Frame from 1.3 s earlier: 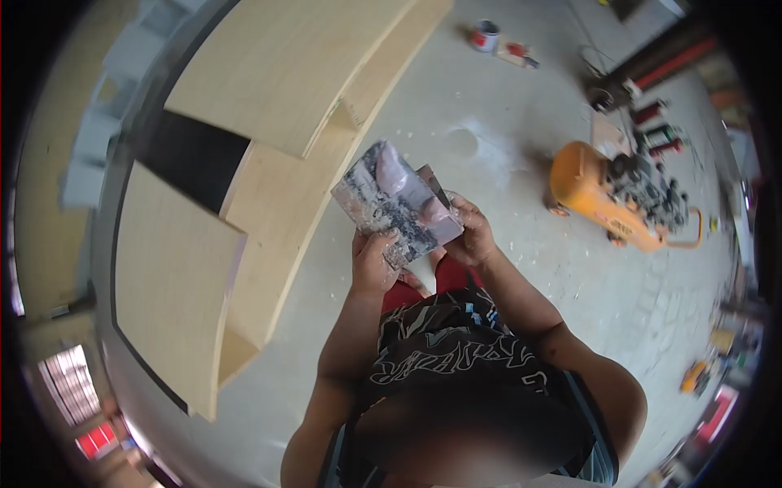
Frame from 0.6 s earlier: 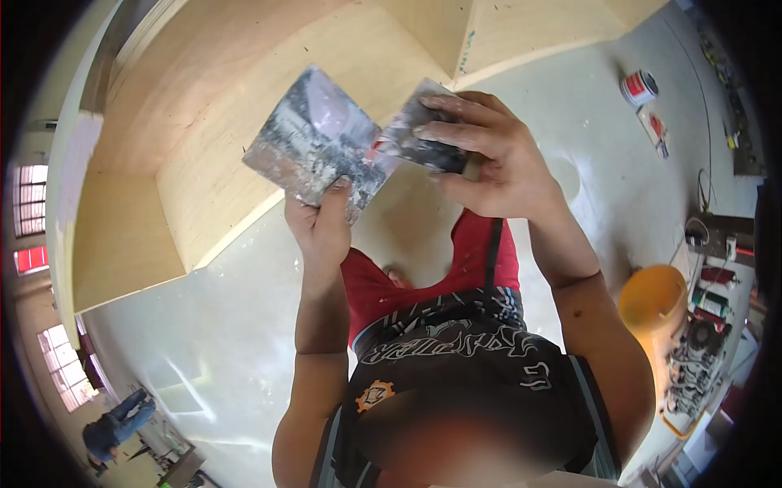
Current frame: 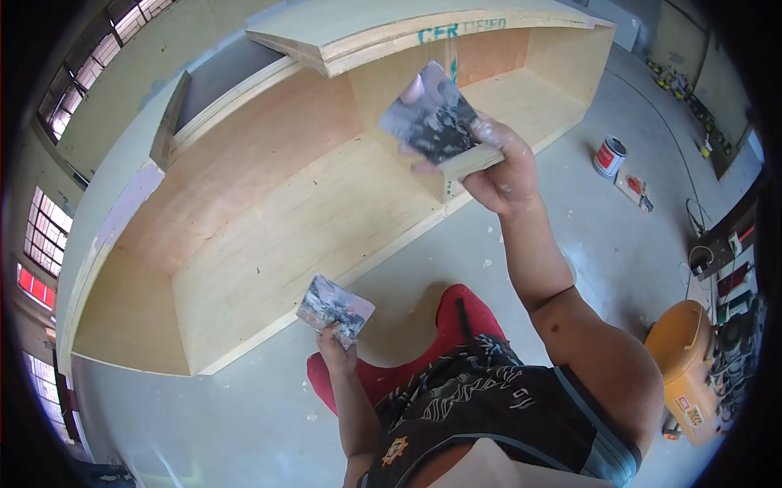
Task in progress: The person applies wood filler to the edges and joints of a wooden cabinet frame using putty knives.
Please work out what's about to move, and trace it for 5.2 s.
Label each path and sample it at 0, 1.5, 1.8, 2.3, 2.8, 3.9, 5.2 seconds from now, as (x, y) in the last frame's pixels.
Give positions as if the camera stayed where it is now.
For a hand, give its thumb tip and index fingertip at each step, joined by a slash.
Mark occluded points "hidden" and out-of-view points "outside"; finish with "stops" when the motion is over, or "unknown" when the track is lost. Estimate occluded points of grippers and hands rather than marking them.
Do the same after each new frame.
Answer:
wide metal scraper with filler blob: (335, 310) (347, 331) (347, 330) (346, 332) (349, 331) (355, 329) (325, 277)
putty knife with wooden grip: (440, 122) (391, 101) (363, 77) (375, 117) (393, 61) (433, 86) (387, 262)
left hand: (334, 326)/(329, 310) (347, 339)/(352, 332) (346, 339)/(351, 331) (346, 341)/(349, 332) (348, 340)/(350, 331) (355, 338)/(359, 331) (333, 299)/(318, 274)
right hand: (473, 127)/(427, 111) (381, 144)/(391, 100) (350, 120)/(362, 74) (366, 153)/(373, 112) (384, 102)/(397, 60) (420, 123)/(428, 84) (414, 279)/(382, 254)

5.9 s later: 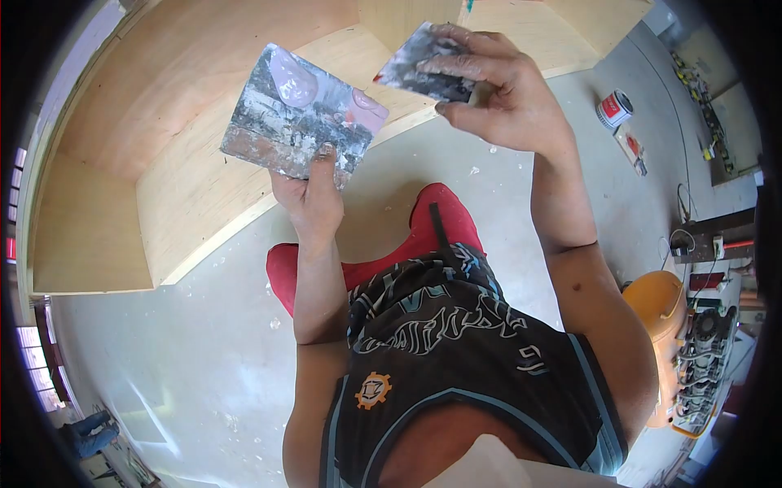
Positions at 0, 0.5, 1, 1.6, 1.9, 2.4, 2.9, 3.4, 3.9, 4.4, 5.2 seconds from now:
wide metal scraper with filler blob: (303, 117) (314, 125) (320, 133) (312, 145) (310, 153) (344, 169) (376, 171) (348, 186) (355, 192) (328, 189) (286, 149)
putty knife with wooden grip: (428, 67) (430, 63) (429, 73) (433, 89) (499, 94) (513, 226) (527, 214) (496, 236) (504, 195) (391, 115) (499, 72)
left hand: (324, 148)/(298, 120) (326, 158)/(303, 125) (330, 166)/(308, 132) (303, 179)/(310, 145) (303, 182)/(313, 146) (336, 186)/(347, 166) (367, 186)/(370, 172) (345, 207)/(336, 194) (348, 206)/(351, 197) (325, 201)/(316, 189) (296, 179)/(281, 156)
right hand: (463, 103)/(437, 62) (469, 112)/(437, 83) (461, 117)/(435, 91) (457, 95)/(438, 83) (505, 120)/(496, 105) (499, 235)/(506, 227) (543, 209)/(524, 208) (505, 231)/(504, 233) (507, 196)/(506, 193) (400, 120)/(394, 110) (492, 93)/(482, 70)

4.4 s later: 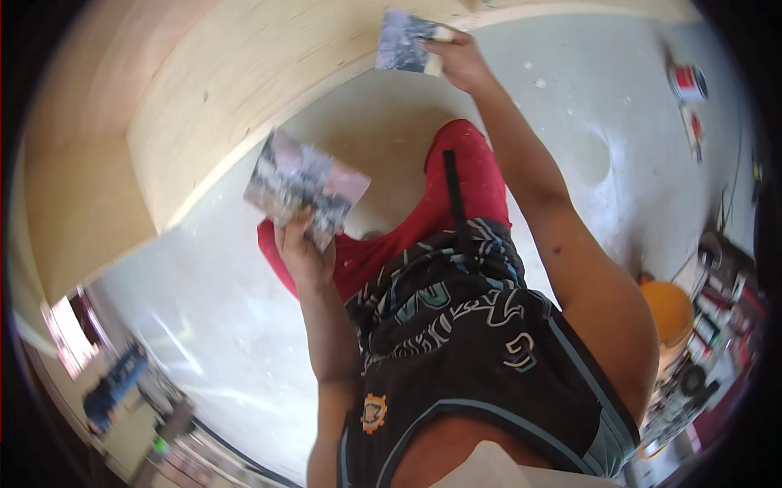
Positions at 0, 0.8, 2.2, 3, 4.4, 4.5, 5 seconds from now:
wide metal scraper with filler blob: (305, 185) (222, 176) (322, 177) (322, 184) (184, 213) (161, 237) (162, 230)
putty knife with wooden grip: (411, 43) (649, 120) hidden hidden (228, 272) (236, 316) (317, 219)
left hand: (301, 211)/(291, 183) (246, 218)/(220, 182) (322, 193)/(326, 179) (321, 194)/(325, 183) (202, 259)/(179, 200) (199, 283)/(165, 225) (227, 281)/(173, 251)
right hand: (423, 51)/(414, 35) (610, 142)/(627, 118) unknown

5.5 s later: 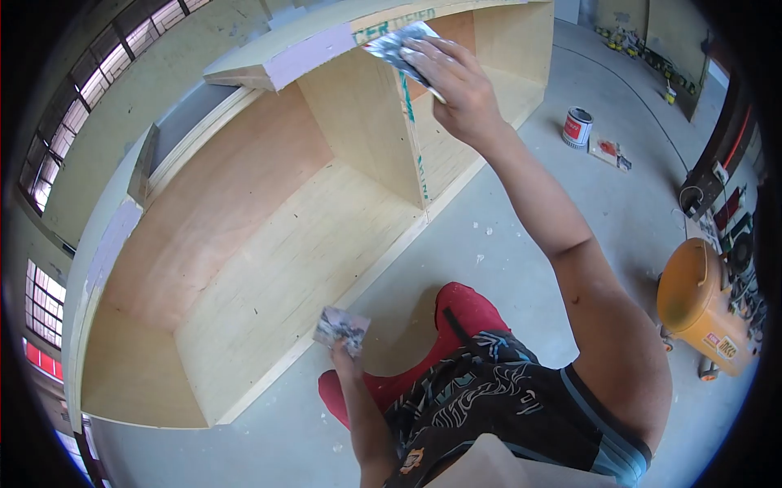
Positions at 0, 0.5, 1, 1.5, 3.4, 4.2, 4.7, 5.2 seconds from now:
wide metal scraper with filler blob: (342, 329) (349, 345) (353, 341) (354, 345) (314, 288) (338, 345) stops
putty knife with wooden grip: (402, 51) (375, 36) (390, 70) (397, 28) (431, 269) (424, 31) (403, 27) (425, 31)
left hand: (344, 340)/(341, 328) (351, 352)/(349, 344) (354, 349)/(354, 343) (355, 351)/(355, 344) (340, 301)/(302, 289) (340, 355)/(339, 344) stops
right hand: (437, 80)/(410, 55) (402, 61)/(380, 37) (418, 90)/(395, 71) (421, 49)/(406, 28) (456, 266)/(425, 273) (450, 54)/(425, 31) (422, 52)/(405, 33) (433, 57)/(426, 36)

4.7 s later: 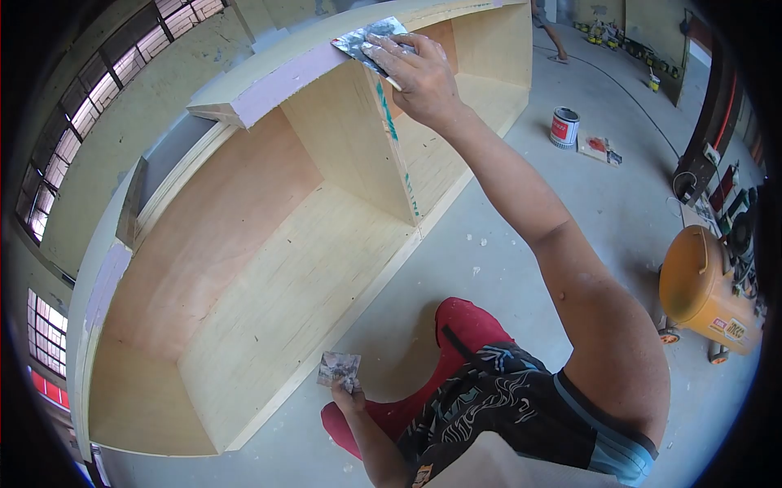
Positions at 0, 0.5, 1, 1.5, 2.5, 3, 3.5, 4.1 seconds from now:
wide metal scraper with filler blob: (340, 370) (343, 367) (343, 368) (345, 369) (335, 288) (296, 311) (338, 373) (341, 371)
putty knife with wooden grip: (370, 45) (393, 47) (389, 61) (393, 37) (405, 254) (419, 213) (366, 50) (400, 66)
left hand: (340, 378)/(340, 367) (344, 375)/(344, 367) (344, 377)/(343, 370) (345, 376)/(343, 368) (345, 310)/(324, 288) (314, 334)/(283, 315) (343, 378)/(333, 369) (344, 376)/(339, 366)
right hand: (393, 70)/(372, 52) (404, 74)/(394, 52) (404, 87)/(389, 69) (413, 60)/(389, 40) (436, 254)/(401, 256) (455, 229)/(416, 225) (386, 76)/(370, 52) (425, 90)/(402, 70)

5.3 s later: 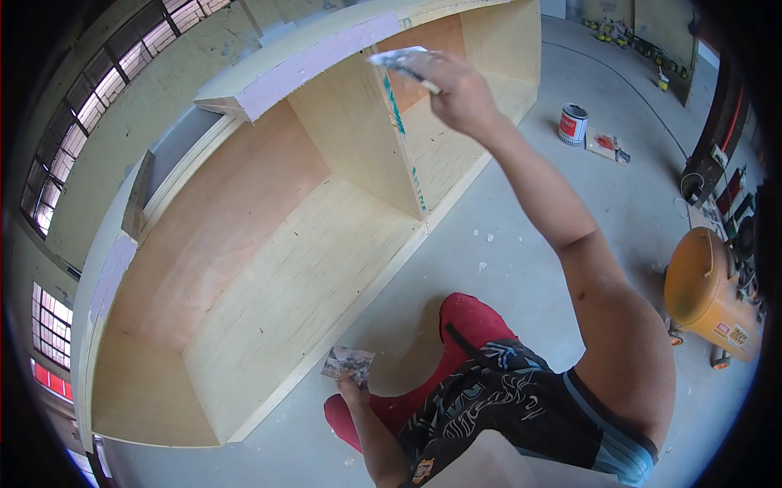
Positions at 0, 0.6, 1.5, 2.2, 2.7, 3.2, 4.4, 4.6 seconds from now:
wide metal scraper with filler blob: (348, 365) (351, 364) (352, 360) (313, 360) (264, 354) (274, 333) (137, 436) hidden
putty knife with wooden grip: (402, 63) (394, 65) (346, 21) (288, 199) (310, 321) (310, 300) (231, 292) (164, 278)
left hand: (350, 370)/(348, 361) (352, 369)/(350, 360) (355, 365)/(351, 358) (319, 373)/(311, 358) (288, 374)/(262, 356) (301, 354)/(282, 339) (156, 442)/(146, 437) (72, 417)/(69, 406)
right hand: (433, 78)/(405, 59) (423, 85)/(402, 63) (349, 8)/(350, 9) (297, 203)/(291, 167) (348, 319)/(315, 337) (348, 296)/(314, 311) (248, 296)/(231, 284) (181, 285)/(157, 275)

